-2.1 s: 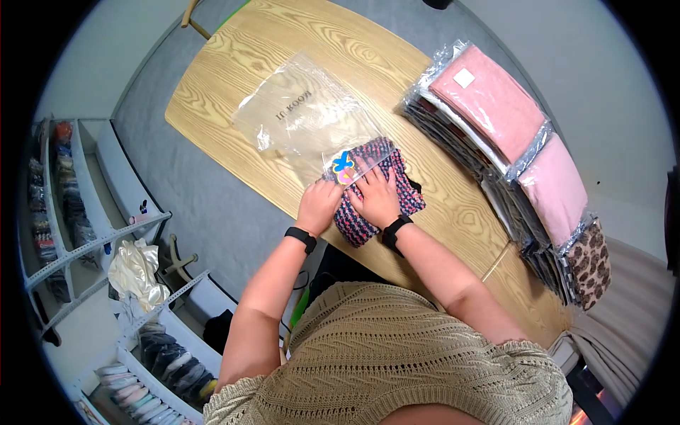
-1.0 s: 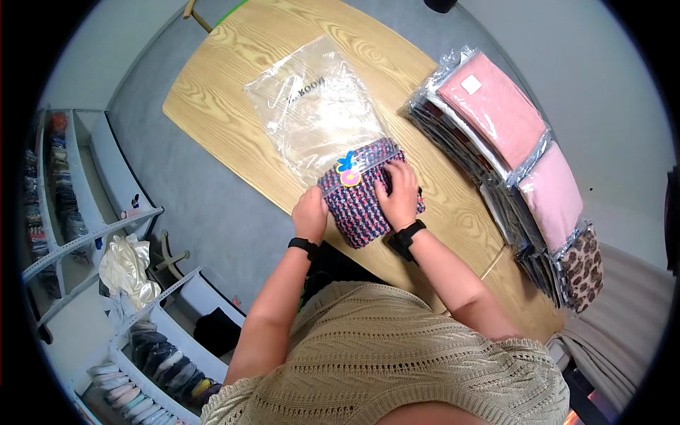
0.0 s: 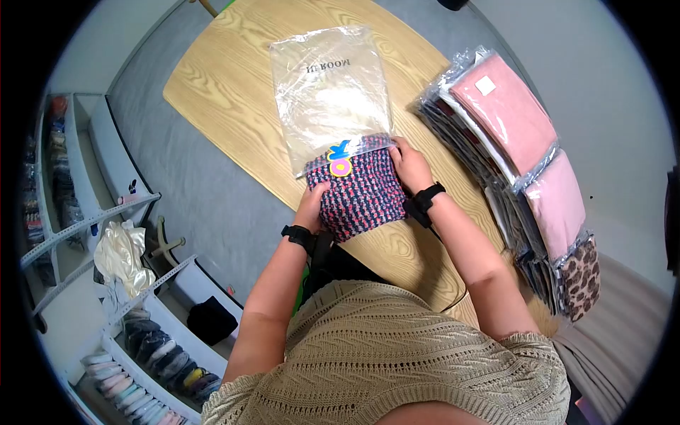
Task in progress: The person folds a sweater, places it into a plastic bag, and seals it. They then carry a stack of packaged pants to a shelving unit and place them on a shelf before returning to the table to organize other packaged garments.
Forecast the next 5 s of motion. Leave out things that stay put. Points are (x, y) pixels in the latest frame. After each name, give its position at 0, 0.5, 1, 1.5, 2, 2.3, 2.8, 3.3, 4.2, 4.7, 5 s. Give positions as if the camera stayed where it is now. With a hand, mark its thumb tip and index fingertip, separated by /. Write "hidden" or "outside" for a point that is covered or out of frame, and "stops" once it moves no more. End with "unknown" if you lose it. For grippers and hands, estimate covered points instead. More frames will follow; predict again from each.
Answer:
pink and navy knit sweater: (356, 189) (353, 179) (360, 171) (360, 171) (369, 177) (372, 174) (362, 146) (365, 143) (306, 140) (306, 135) (307, 132)
clear plastic zip bag: (330, 100) (350, 97) (359, 89) (360, 88) (356, 92) (357, 86) (345, 71) (329, 69) (288, 76) (285, 77) (292, 76)
left hand: (326, 180)/(334, 173) (314, 174)/(323, 169) (326, 163)/(326, 151) (329, 164)/(327, 152) (309, 156)/(315, 150) (318, 144)/(324, 140) (321, 142)/(319, 149) (317, 144)/(315, 148) (267, 160)/(261, 151) (322, 165)/(330, 146) (316, 161)/(318, 137)
right hand: (390, 146)/(396, 135) (401, 162)/(399, 160) (344, 237)/(333, 204) (366, 212)/(357, 227) (376, 191)/(363, 184) (378, 186)/(362, 181) (376, 172)/(358, 160) (370, 167)/(363, 160) (371, 158)/(372, 160) (346, 117)/(353, 115) (356, 127)/(360, 128)

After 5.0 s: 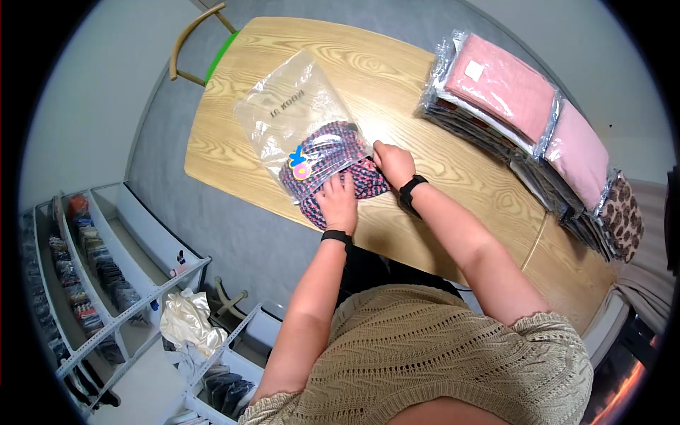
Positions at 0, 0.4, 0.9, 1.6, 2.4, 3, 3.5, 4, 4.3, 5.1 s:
pink and navy knit sweater: (334, 170) (320, 164) (325, 158) (319, 156) (319, 153) (347, 158) (343, 158) (320, 143) (297, 159) (274, 174)
clear plastic zip bag: (302, 125) (310, 120) (320, 117) (309, 113) (310, 114) (322, 120) (319, 123) (296, 133) (283, 153) (263, 174)
left hand: (350, 192)/(345, 171) (335, 178)/(329, 156) (341, 203)/(329, 173) (343, 198)/(341, 171) (333, 201)/(335, 186) (319, 191)/(322, 198) (323, 196)/(325, 203) (337, 208)/(336, 216) (326, 225)/(325, 231) (321, 227)/(321, 233)
right hand: (376, 151)/(379, 150) (372, 169)/(376, 169) (379, 180)/(382, 178) (368, 177)/(367, 164) (366, 160)/(374, 154) (400, 147)/(404, 154) (356, 183)/(352, 181) (331, 168)/(331, 159) (306, 192)/(304, 181) (306, 150)/(302, 158)

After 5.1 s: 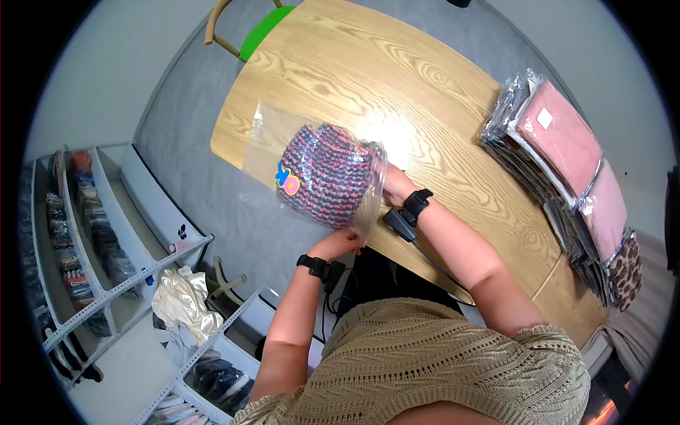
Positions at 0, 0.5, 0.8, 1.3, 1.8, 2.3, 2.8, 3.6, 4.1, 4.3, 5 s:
pink and navy knit sweater: (327, 174) (317, 179) (318, 178) (321, 179) (423, 222) (474, 229) (476, 227) (460, 198) (460, 209) (494, 242) (473, 248)
clear plastic zip bag: (313, 171) (308, 175) (308, 174) (317, 179) (429, 227) (486, 236) (484, 238) (464, 196) (470, 207) (487, 233) (484, 249)
left hand: (365, 237)/(362, 243) (363, 243)/(361, 245) (351, 251)/(349, 253) (292, 237)/(296, 245) (319, 217)/(319, 243) (410, 201)/(406, 227) (422, 201)/(417, 226) (486, 217)/(487, 205) (492, 249)/(497, 241) (496, 281)/(516, 271) (438, 257)/(446, 250)
right hand: (367, 155)/(358, 161) (359, 164)/(345, 177) (373, 154)/(386, 145) (388, 141)/(391, 143) (513, 182)/(516, 185) (546, 225)/(547, 218) (533, 229)/(533, 223) (550, 195)/(547, 194) (498, 224)/(492, 215) (525, 234)/(514, 219) (534, 234)/(540, 228)

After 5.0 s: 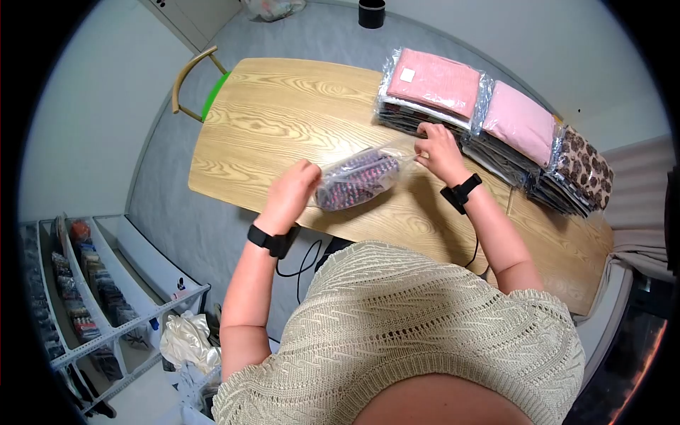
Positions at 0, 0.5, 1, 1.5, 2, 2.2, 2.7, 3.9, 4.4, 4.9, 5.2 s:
pink and navy knit sweater: (357, 178) (326, 151) (308, 119) (335, 148) (334, 148) (335, 149) (335, 147) (341, 154) (338, 152) (330, 146) (331, 143)
clear plastic zip bag: (361, 173) (309, 124) (302, 98) (340, 168) (338, 169) (337, 168) (344, 163) (355, 168) (349, 170) stops
left hand: (315, 183)/(317, 175) (179, 132)/(178, 120) (212, 82)/(213, 78) (317, 237)/(317, 232) (309, 172)/(316, 185) (314, 174)/(318, 185) (357, 220)/(355, 210) (405, 253)/(403, 247) (394, 227)/(393, 215) (396, 231)/(393, 219) (394, 228)/(391, 213)
right hand: (420, 156)/(420, 147) (435, 89)/(445, 75) (377, 60)/(379, 58) (404, 208)/(399, 206) (359, 168)/(362, 174) (360, 169)/(367, 175) (397, 178)/(396, 178) (371, 168)/(372, 172) (359, 158)/(370, 160) (345, 149)/(358, 140) (350, 157)/(356, 147)

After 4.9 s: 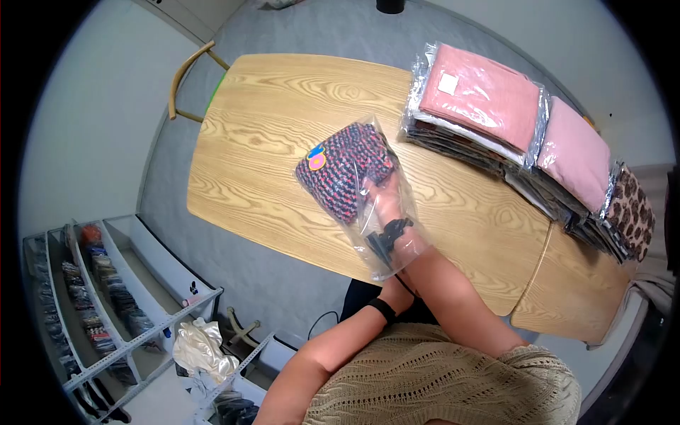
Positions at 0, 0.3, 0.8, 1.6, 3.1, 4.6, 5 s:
pink and navy knit sweater: (344, 170) (346, 173) (348, 175) (353, 174) (361, 175) stops
clear plastic zip bag: (361, 195) (365, 198) (365, 197) (364, 196) (363, 197) (377, 221) (376, 216)
left hand: (420, 279)/(418, 261) (418, 272)/(416, 253) (417, 272)/(416, 255) (407, 274)/(407, 259) (367, 206)/(356, 174) (328, 255)/(336, 256) (345, 227)/(350, 235)
right hand: (364, 176)/(380, 162) (369, 193)/(377, 180) (365, 182)/(367, 161) (369, 179)/(351, 161) (377, 202)/(360, 172) (447, 227)/(446, 235) (411, 208)/(407, 218)

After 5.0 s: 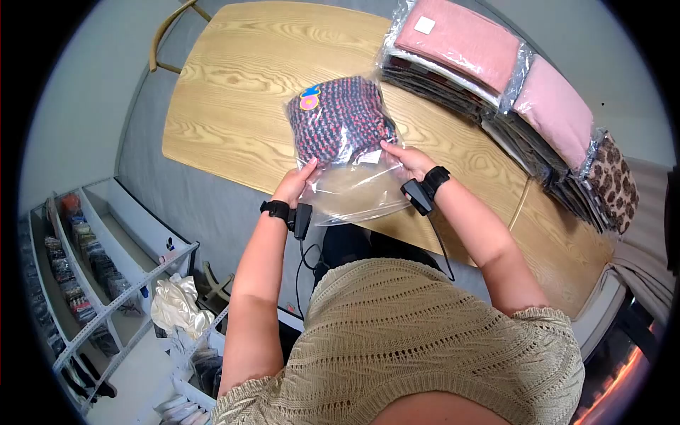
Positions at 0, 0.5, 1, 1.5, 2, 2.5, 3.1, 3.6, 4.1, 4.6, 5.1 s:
pink and navy knit sweater: (340, 120) (342, 140) (346, 138) (342, 139) (342, 139) (342, 139) (342, 139) (342, 139) (341, 140) (345, 151) (342, 142)
clear plastic zip bag: (347, 149) (347, 165) (349, 165) (349, 165) (349, 169) (346, 155) (342, 143) (346, 143) (343, 143) (349, 151) (345, 141)
left hand: (315, 156)/(320, 166) (290, 161)/(301, 165) (314, 173)/(323, 178) (291, 185)/(288, 175) (312, 200)/(320, 188) (301, 175)/(306, 177) (296, 153)/(311, 164) (296, 154)/(311, 168) (296, 171)/(305, 181) (300, 164)/(309, 178) (327, 154)/(324, 134)
right hand: (383, 140)/(379, 151) (401, 159)/(389, 160) (410, 179)/(407, 170) (393, 187)/(379, 173) (397, 186)/(383, 176) (393, 163)/(386, 159) (387, 160)/(384, 152) (417, 138)/(409, 141) (405, 147)/(402, 152) (384, 170)/(385, 153) (348, 154)/(351, 128)

